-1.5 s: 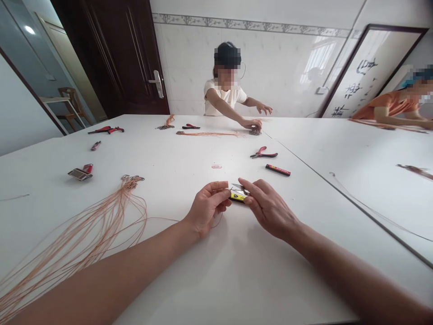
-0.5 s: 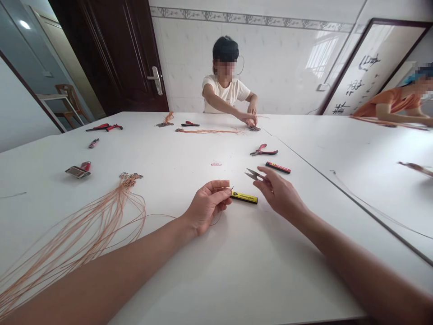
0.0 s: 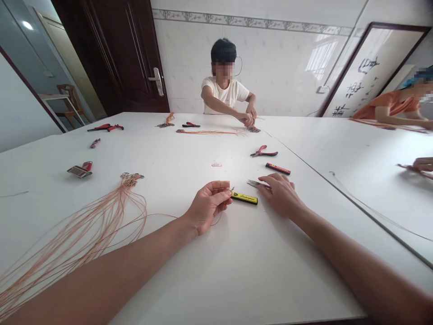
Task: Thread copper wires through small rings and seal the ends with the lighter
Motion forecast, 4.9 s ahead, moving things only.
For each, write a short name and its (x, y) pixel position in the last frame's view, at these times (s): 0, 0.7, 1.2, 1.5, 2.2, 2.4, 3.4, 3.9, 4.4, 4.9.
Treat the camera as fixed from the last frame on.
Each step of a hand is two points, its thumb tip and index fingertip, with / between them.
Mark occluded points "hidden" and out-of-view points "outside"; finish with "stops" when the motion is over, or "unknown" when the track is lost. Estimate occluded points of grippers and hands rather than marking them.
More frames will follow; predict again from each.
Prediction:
pink-handled thread snips: (260, 185) (269, 185) stops
yellow lighter: (244, 198) (251, 188) (248, 197) stops
metal hook with copper-colored line: (232, 190) (234, 188) (236, 188) (238, 190) (239, 191) (238, 190) (252, 185) outside (361, 165) (334, 167)
left hand: (233, 193)/(230, 187) (233, 191)/(230, 185) (235, 192)/(231, 186) (237, 193)/(234, 188) (238, 194)/(234, 189) (237, 194)/(233, 188) (242, 203)/(241, 192) (246, 217)/(251, 211) stops
right hand: (259, 185)/(258, 181) (249, 189)/(248, 199) (245, 184)/(251, 208) (245, 187)/(251, 207) (245, 186)/(248, 206) (244, 188)/(253, 203) (255, 183)/(255, 190) outside unknown

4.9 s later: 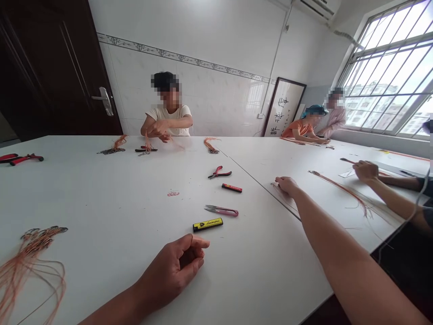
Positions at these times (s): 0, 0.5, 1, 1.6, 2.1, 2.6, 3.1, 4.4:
left hand: (201, 259)/(209, 249) (203, 260)/(210, 252) (202, 262)/(208, 254) (201, 264)/(208, 256) (200, 266)/(207, 258) (203, 290)/(212, 271) (84, 219)/(95, 206) (30, 243)/(25, 234)
right hand: (276, 180)/(277, 183) (276, 182)/(278, 185) (278, 184)/(279, 184) (278, 184)/(279, 185) (239, 180)/(238, 179) (190, 237)/(191, 235) (190, 238)/(191, 243) (192, 240)/(190, 242)

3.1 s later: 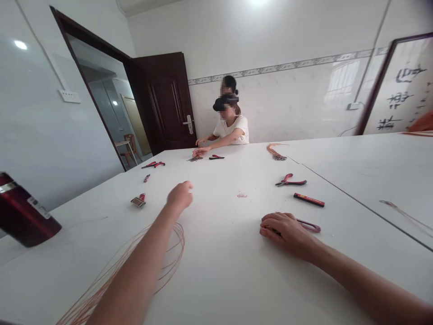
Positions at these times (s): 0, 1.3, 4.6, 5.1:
metal hook with copper-colored line: hidden hidden (157, 178) (137, 133)
left hand: (192, 197)/(196, 190) (170, 205)/(167, 200) (155, 175)/(152, 173) (134, 136)/(125, 129)

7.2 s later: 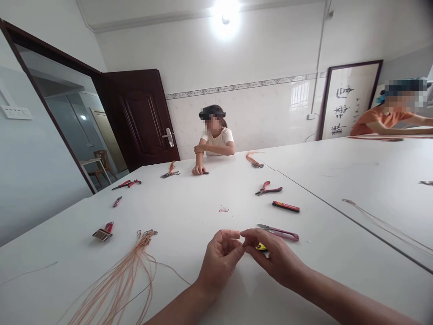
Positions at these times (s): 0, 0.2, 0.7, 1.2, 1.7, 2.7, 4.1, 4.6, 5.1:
yellow lighter: (264, 246) (264, 246) (264, 246) (264, 246) (264, 246) (259, 235) (254, 245) (253, 246) (251, 251)
metal hook with copper-colored line: (243, 246) (243, 242) (245, 240) (248, 241) (249, 244) (242, 235) (244, 238) (246, 240) (244, 244)
right hand: (251, 248)/(241, 240) (251, 245)/(244, 236) (252, 244)/(246, 234) (255, 244)/(248, 231) (259, 249)/(246, 234) (257, 238)/(256, 239) (252, 233)/(265, 255) (255, 235)/(264, 253) (252, 250)/(260, 257)

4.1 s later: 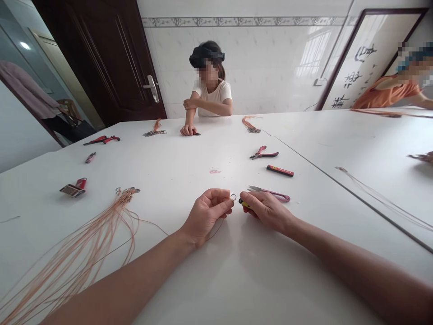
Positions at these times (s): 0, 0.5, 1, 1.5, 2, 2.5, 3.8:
pink-handled thread snips: (271, 194) (271, 194) (271, 194) (263, 193) (246, 196) (238, 201) (265, 189)
right hand: (242, 193)/(252, 214) (244, 195)/(251, 212) (238, 209)/(245, 215) (267, 194)/(268, 197) (243, 200)/(239, 196) (239, 206)/(234, 202) (239, 203)/(237, 209)

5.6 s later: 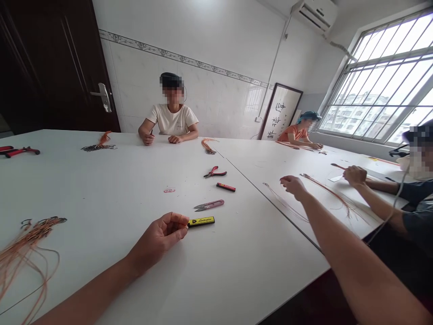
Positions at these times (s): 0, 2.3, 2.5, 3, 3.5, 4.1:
metal hook with copper-colored line: hidden hidden (16, 227) (22, 225) (14, 220) (189, 219)
right hand: (281, 178)/(281, 179) (201, 215)/(199, 214) (201, 215)/(199, 216) (200, 216)/(198, 218) (199, 217)/(198, 221) (194, 207)/(190, 225)

